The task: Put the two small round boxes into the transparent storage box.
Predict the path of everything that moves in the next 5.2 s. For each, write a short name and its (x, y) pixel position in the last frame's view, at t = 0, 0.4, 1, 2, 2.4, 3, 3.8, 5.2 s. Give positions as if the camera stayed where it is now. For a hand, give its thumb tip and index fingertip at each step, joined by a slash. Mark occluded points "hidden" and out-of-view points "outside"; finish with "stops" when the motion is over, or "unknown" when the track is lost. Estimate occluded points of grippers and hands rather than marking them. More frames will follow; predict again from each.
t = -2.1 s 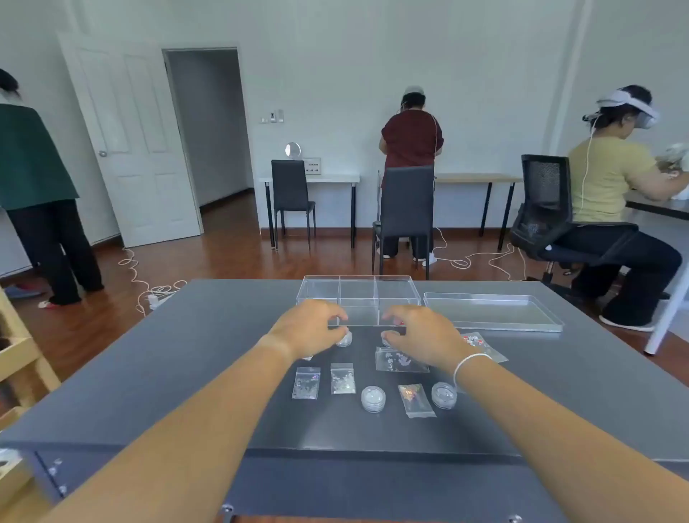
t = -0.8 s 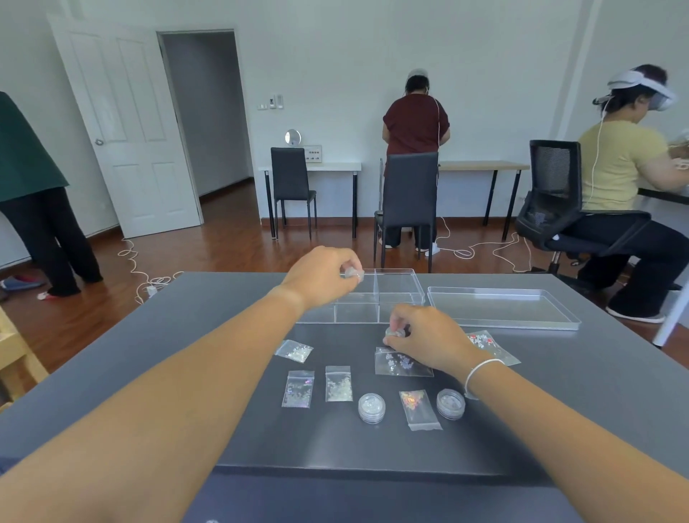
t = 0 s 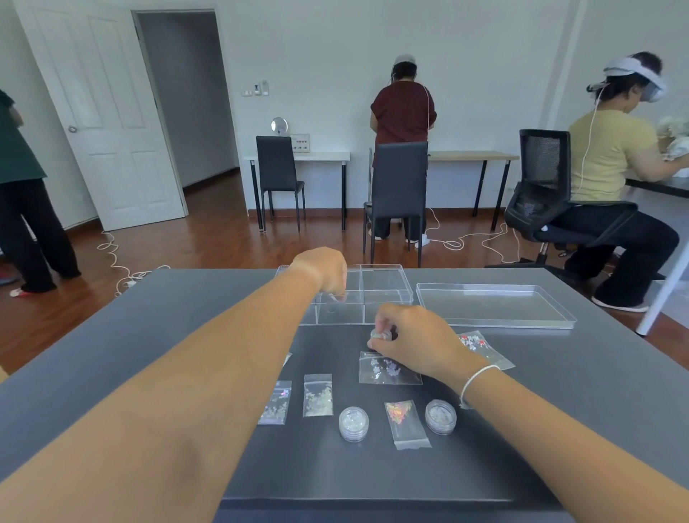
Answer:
small round clear box: (380, 335) (381, 335) (380, 335) (354, 273) (347, 290) stops
left hand: (343, 298)/(340, 294) (344, 293)/(340, 288) (331, 279)/(323, 283) (307, 287)/(312, 274) (303, 292)/(302, 270) (302, 293)/(290, 266) (302, 293)/(290, 268) (362, 439)/(376, 408)
right hand: (367, 338)/(377, 332) (367, 338)/(379, 332) (366, 337)/(376, 332) (338, 289)/(344, 286) (337, 300)/(342, 298) (344, 303)/(344, 297) (355, 275)/(354, 287) (418, 420)/(404, 405)

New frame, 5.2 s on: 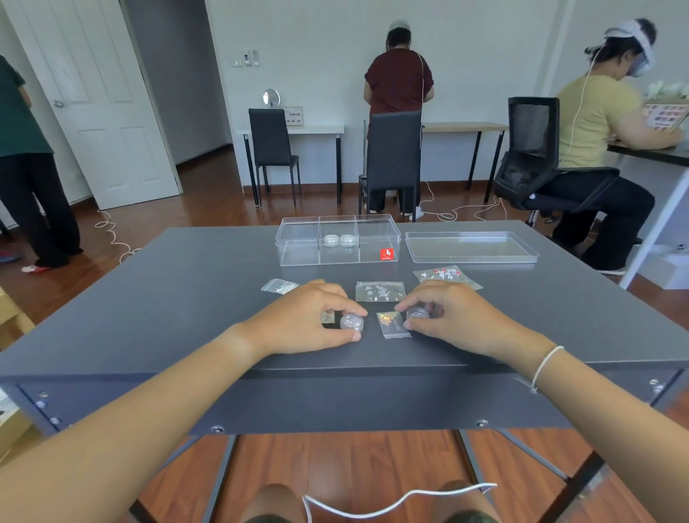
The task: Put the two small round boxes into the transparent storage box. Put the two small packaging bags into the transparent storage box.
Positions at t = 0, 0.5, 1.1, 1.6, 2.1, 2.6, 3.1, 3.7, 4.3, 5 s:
small round clear box: (352, 322) (346, 289) (332, 222) (332, 246) stops
small round clear box: (418, 316) (398, 289) (380, 226) (380, 216) (374, 219) (344, 226) (347, 244) stops
left hand: (358, 334)/(369, 315) (355, 296)/(365, 277) (335, 221)/(340, 216) (335, 246)/(336, 240) (335, 246)/(334, 241) (297, 231)/(302, 220) (288, 240)/(287, 226) (288, 241)/(287, 226) (289, 239)/(286, 226) (285, 279)/(290, 269)
right hand: (402, 321)/(392, 312) (383, 296)/(375, 286) (371, 227)/(361, 216) (370, 217)/(361, 208) (363, 219)/(358, 212) (337, 230)/(332, 224) (341, 245)/(342, 243) (341, 252)/(340, 248) (344, 226)/(339, 234) (314, 296)/(312, 288)

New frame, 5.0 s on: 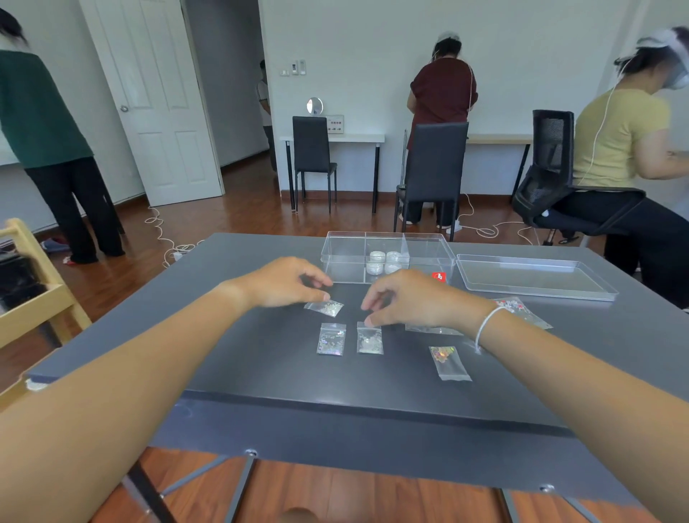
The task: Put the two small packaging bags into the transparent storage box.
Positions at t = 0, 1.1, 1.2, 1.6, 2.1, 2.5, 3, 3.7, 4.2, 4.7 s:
small bag of silver sequins: (325, 307) (329, 293) (330, 288) (335, 253) (337, 235) (341, 247) (338, 266) (339, 274) stops
small bag of white sequins: (369, 339) (370, 340) (370, 340) (370, 340) (368, 335) (371, 271) (372, 243) (351, 242) (346, 267) (346, 273)
left hand: (330, 298)/(335, 287) (325, 291)/(328, 290) (321, 283)/(330, 284) (318, 243)/(328, 246) (333, 221)/(348, 220) (328, 228)/(347, 237) (337, 242)/(355, 249) (324, 244)/(332, 240) stops
right hand: (362, 321)/(359, 312) (362, 341)/(361, 328) (362, 342)/(362, 330) (361, 341)/(360, 329) (361, 327)/(365, 323) (365, 275)/(367, 265) (380, 239)/(374, 233) (358, 236)/(352, 231) (352, 250)/(343, 257) (356, 240)/(347, 246)

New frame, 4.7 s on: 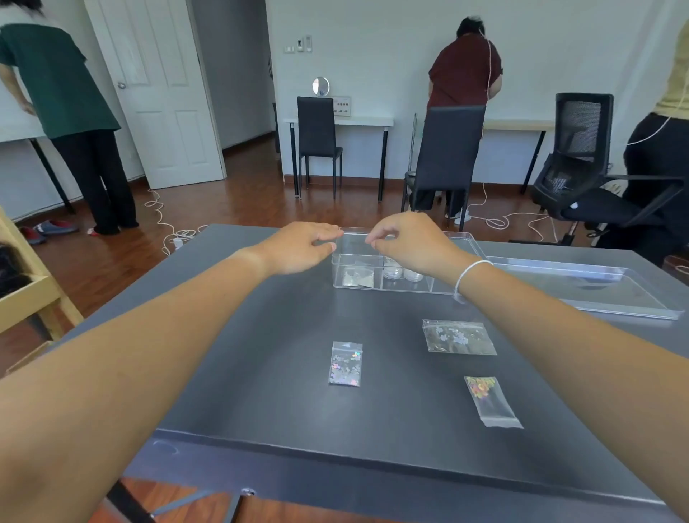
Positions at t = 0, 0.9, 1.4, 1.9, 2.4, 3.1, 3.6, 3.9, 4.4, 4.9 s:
small bag of iridescent sequins: (346, 363) (346, 362) (346, 363) (344, 366) (350, 351) (363, 241) (357, 235) (352, 252) (347, 269) (349, 276)
small bag of orange sequins: (492, 401) (492, 400) (492, 396) (491, 399) (452, 361) (415, 300) (398, 228) (385, 224) (374, 235) (367, 249)
left hand: (333, 245)/(343, 232) (349, 358)/(356, 334) (347, 362)/(353, 351) (348, 353)/(348, 350) (350, 335)/(349, 331) (361, 226)/(364, 225) (353, 222)/(356, 222) (352, 237)/(359, 239) (350, 247)/(355, 252) (346, 240)/(352, 240)
right hand: (374, 240)/(363, 247) (466, 385)/(452, 366) (486, 419)/(455, 391) (469, 404)/(480, 398) (442, 351)/(427, 354) (417, 283)/(416, 281) (405, 212)/(404, 212) (394, 216)/(392, 213) (385, 226)/(381, 223) (381, 235)/(370, 241)

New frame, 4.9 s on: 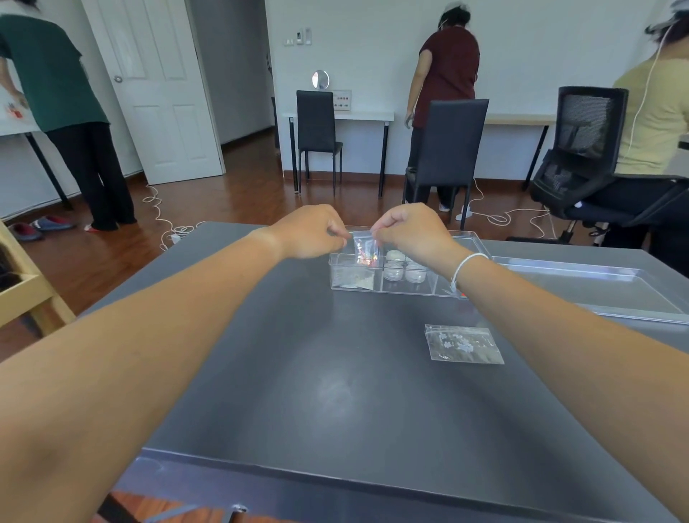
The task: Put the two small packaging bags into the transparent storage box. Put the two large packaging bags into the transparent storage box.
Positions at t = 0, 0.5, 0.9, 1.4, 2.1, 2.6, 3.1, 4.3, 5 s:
small bag of orange sequins: (366, 249) (368, 262) (364, 271) (366, 278) stops
large bag of silver decorations: (463, 344) (463, 344) (463, 344) (463, 344) (463, 344) (470, 347) (470, 347) (458, 234) (455, 250)
large bag of multicolored decorations: (567, 345) (567, 345) (567, 345) (567, 345) (567, 345) (566, 350) (559, 350) (544, 305) (541, 233)
left hand: (344, 239)/(350, 239) (339, 237)/(343, 231) (339, 237)/(343, 231) (360, 223)/(368, 220) (449, 328)/(445, 309) (450, 340)/(441, 330) (448, 342)/(446, 329) (451, 202)/(469, 195) (451, 217)/(469, 225)
right hand: (381, 235)/(369, 241) (379, 240)/(370, 249) (386, 242)/(377, 262) (427, 239)/(409, 243) (554, 333)/(537, 315) (547, 352)/(574, 319) (551, 353)/(540, 299) (539, 282)/(527, 265) (545, 221)/(544, 209)

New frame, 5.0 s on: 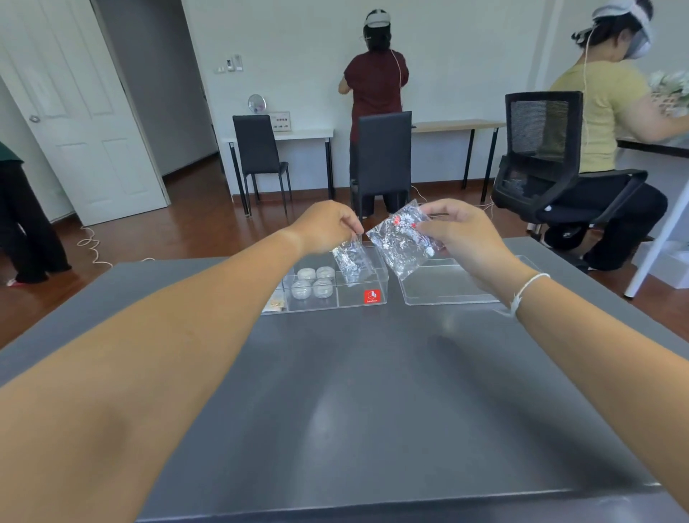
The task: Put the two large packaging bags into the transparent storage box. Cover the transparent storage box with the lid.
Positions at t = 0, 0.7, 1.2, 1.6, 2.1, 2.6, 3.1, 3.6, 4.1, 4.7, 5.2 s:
large bag of silver decorations: (353, 261) (357, 281) (357, 281) (357, 281) hidden hidden hidden hidden hidden hidden hidden
large bag of multicolored decorations: (405, 239) (383, 243) (359, 257) (356, 272) (358, 282) stops
transparent rectangular lid: (465, 280) (465, 280) (465, 280) (465, 280) (465, 280) (465, 280) (465, 280) (465, 280) (482, 288) (482, 237) (352, 207)
left hand: (346, 231)/(363, 236) (320, 239)/(327, 232) (296, 273)/(284, 244) (285, 283)/(278, 251) (286, 286)/(276, 249) (286, 284)/(277, 248) (377, 265)/(374, 225) (422, 302)/(410, 299) (416, 292)/(417, 307) (420, 205)/(422, 198) (258, 130)/(272, 125)
right hand: (417, 226)/(413, 216) (402, 231)/(406, 232) (376, 246)/(378, 249) (360, 237)/(371, 255) (382, 257)/(377, 260) (387, 247)/(379, 254) (488, 268)/(479, 265) (552, 304)/(539, 290) (566, 301)/(558, 299) (555, 268)/(557, 269) (458, 223)/(453, 190)

